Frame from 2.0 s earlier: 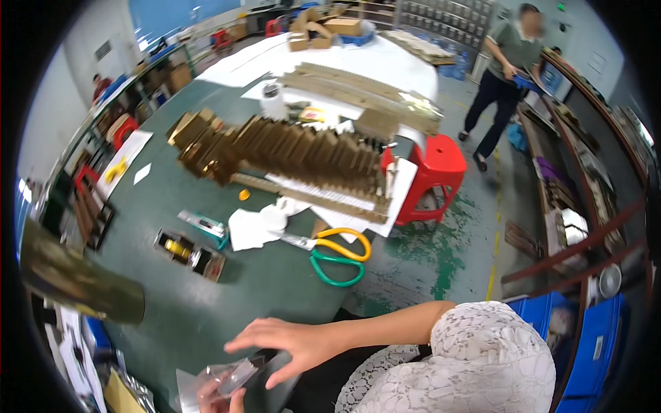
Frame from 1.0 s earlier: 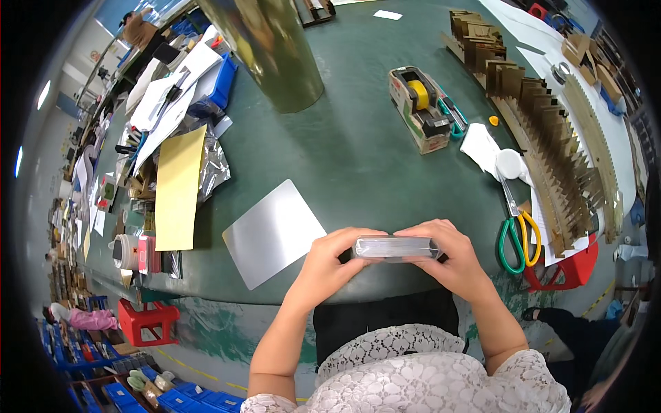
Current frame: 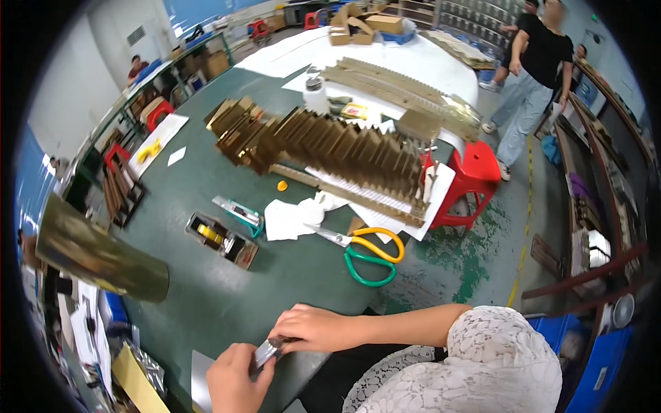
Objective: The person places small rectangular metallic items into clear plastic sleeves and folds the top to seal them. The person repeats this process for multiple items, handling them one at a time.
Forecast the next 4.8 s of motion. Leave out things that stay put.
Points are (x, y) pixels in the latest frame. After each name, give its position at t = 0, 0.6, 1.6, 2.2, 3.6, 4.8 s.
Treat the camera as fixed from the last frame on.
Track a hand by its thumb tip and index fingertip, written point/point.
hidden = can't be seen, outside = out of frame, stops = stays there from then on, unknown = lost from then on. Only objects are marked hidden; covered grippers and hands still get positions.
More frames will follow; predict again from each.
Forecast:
stack of metal cards in clear plastic wrap: (265, 353) (247, 358) (279, 376) (293, 367) (276, 375) (288, 369)
left hand: (271, 365)/(255, 360) (222, 357)/(226, 348) (263, 381)/(261, 366) (299, 382)/(285, 361) (260, 385)/(259, 383) (258, 381)/(250, 389)
right hand: (286, 353)/(274, 339) (303, 352)/(283, 321) (301, 366)/(271, 312) (311, 362)/(280, 343) (290, 368)/(279, 365) (298, 359)/(306, 353)

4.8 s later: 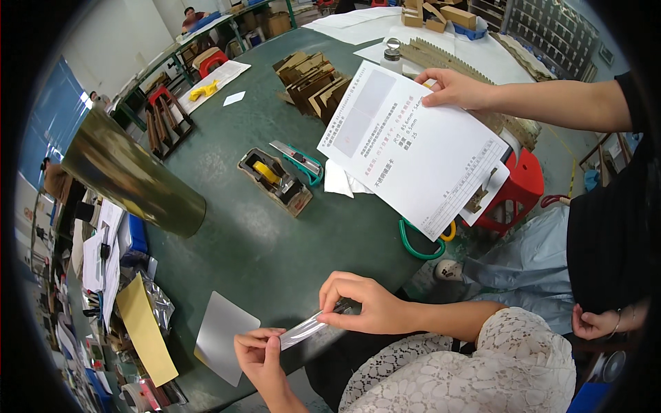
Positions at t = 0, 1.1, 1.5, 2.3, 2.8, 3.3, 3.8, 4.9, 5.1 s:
left hand: (273, 337)/(262, 343) (278, 330)/(268, 328) (278, 329)/(268, 326) (277, 327)/(269, 327) (276, 328)/(268, 328) (268, 325)/(258, 326) (280, 329)/(269, 326) (279, 330)/(270, 326) (297, 329)/(269, 314)
right hand: (324, 320)/(333, 314) (332, 302)/(323, 292) (287, 174)/(297, 165) (293, 182)/(296, 183) (306, 187)/(311, 185) (196, 405)/(181, 392) (294, 325)/(282, 324) (332, 326)/(315, 315) (332, 324)/(310, 313)

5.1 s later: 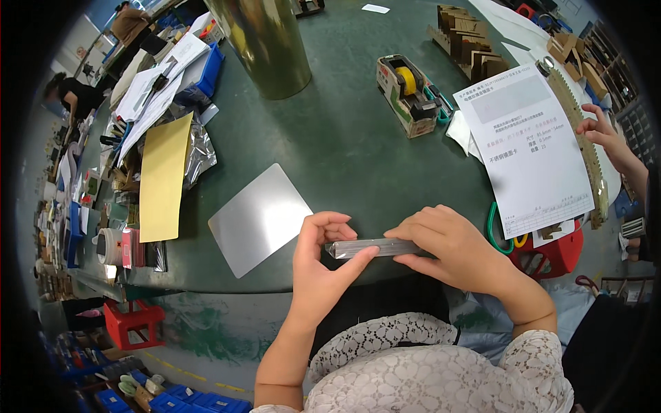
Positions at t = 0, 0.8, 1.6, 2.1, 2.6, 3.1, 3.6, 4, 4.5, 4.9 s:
stack of metal cards in clear plastic wrap: (376, 248) (372, 246) (370, 263) (371, 254) (361, 260) (365, 242) (363, 248) (369, 250) (376, 252) (373, 243)
left hand: (366, 249)/(344, 218) (359, 265)/(360, 234) (385, 274)/(356, 244) (363, 261)/(361, 245) (354, 273)/(360, 259) (356, 261)/(359, 249) (354, 263)/(358, 253) (361, 268)/(365, 256) (368, 276)/(376, 262) (358, 266)/(364, 246)
right hand: (404, 262)/(394, 238) (408, 255)/(387, 223) (371, 274)/(374, 220) (391, 254)/(375, 245) (386, 247)/(379, 256) (449, 96)/(453, 90) (439, 117)/(438, 118) (425, 231)/(412, 214) (381, 254)/(392, 201) (379, 251)/(380, 212)

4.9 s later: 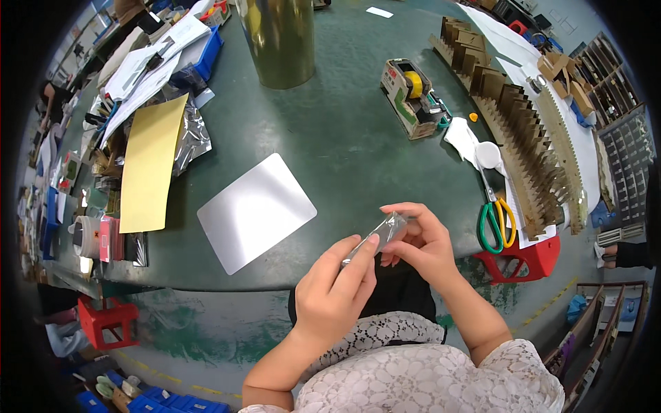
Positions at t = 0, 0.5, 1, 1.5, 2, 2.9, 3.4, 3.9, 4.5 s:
stack of metal cards in clear plastic wrap: (378, 239) (358, 244) (372, 249) (373, 251) (384, 250) (391, 252) (394, 252) (388, 250) (385, 250)
left hand: (362, 261)/(374, 240) (367, 214)/(378, 186) (377, 215)/(377, 207) (374, 218)/(377, 204) (379, 221)/(377, 208) (382, 222)/(379, 206) (385, 221)/(382, 206) (400, 239)/(381, 198) (391, 251)/(387, 235)
right hand: (383, 247)/(383, 208) (383, 227)/(368, 207) (392, 217)/(392, 198) (394, 239)/(390, 226) (429, 106)/(427, 109) (403, 218)/(390, 186) (397, 220)/(395, 195) (419, 231)/(393, 206) (397, 294)/(408, 269)

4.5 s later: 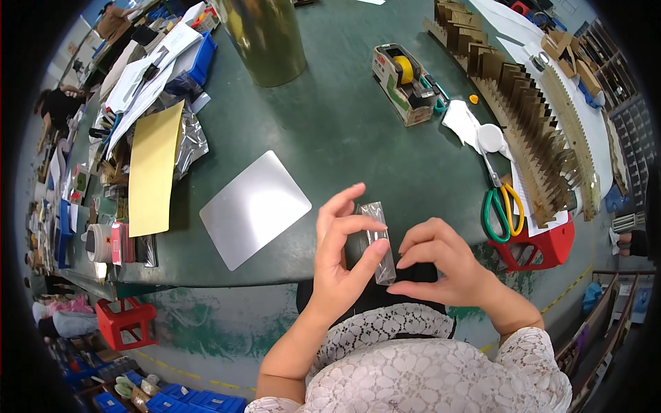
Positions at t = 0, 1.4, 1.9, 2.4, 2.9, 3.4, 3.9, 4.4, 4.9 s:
stack of metal cards in clear plastic wrap: (377, 243) (378, 245) (369, 241) (372, 241) (379, 236) (382, 238) (386, 238) (402, 236) (360, 260)
left hand: (383, 243)/(379, 227) (382, 289)/(386, 284) (382, 266)/(356, 199) (386, 266)/(360, 197) (392, 256)/(365, 190) (393, 277)/(367, 196) (395, 277)/(368, 189) (386, 261)/(379, 196) (393, 313)/(374, 203)
right hand: (393, 287)/(400, 262) (399, 272)/(404, 253) (422, 88)/(423, 95) (440, 116)/(440, 119) (393, 293)/(387, 284) (388, 283)/(388, 262) (376, 226)/(386, 170) (420, 221)/(409, 202) (391, 236)/(367, 233)

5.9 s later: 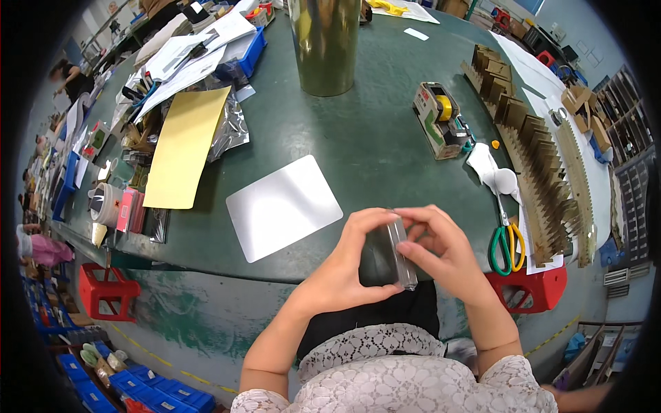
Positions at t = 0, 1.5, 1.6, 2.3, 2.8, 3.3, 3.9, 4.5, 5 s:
stack of metal cards in clear plastic wrap: (397, 253) (414, 239) (416, 241) (404, 250) (408, 252) (401, 254) (404, 248) (390, 243) (392, 248)
left hand: (396, 288)/(386, 209) (421, 271)/(395, 209) (421, 270)/(393, 215) (419, 278)/(393, 228) (415, 275)/(397, 228) (411, 283)/(414, 247) (426, 272)/(419, 258) (416, 269)/(410, 255) (411, 273)/(405, 242)
right hand: (400, 248)/(397, 215) (479, 153)/(476, 142) (482, 158)/(477, 149) (419, 224)/(409, 183) (409, 226)/(399, 191) (460, 208)/(446, 182) (474, 130)/(472, 132) (466, 155)/(466, 156) (469, 241)/(460, 239)

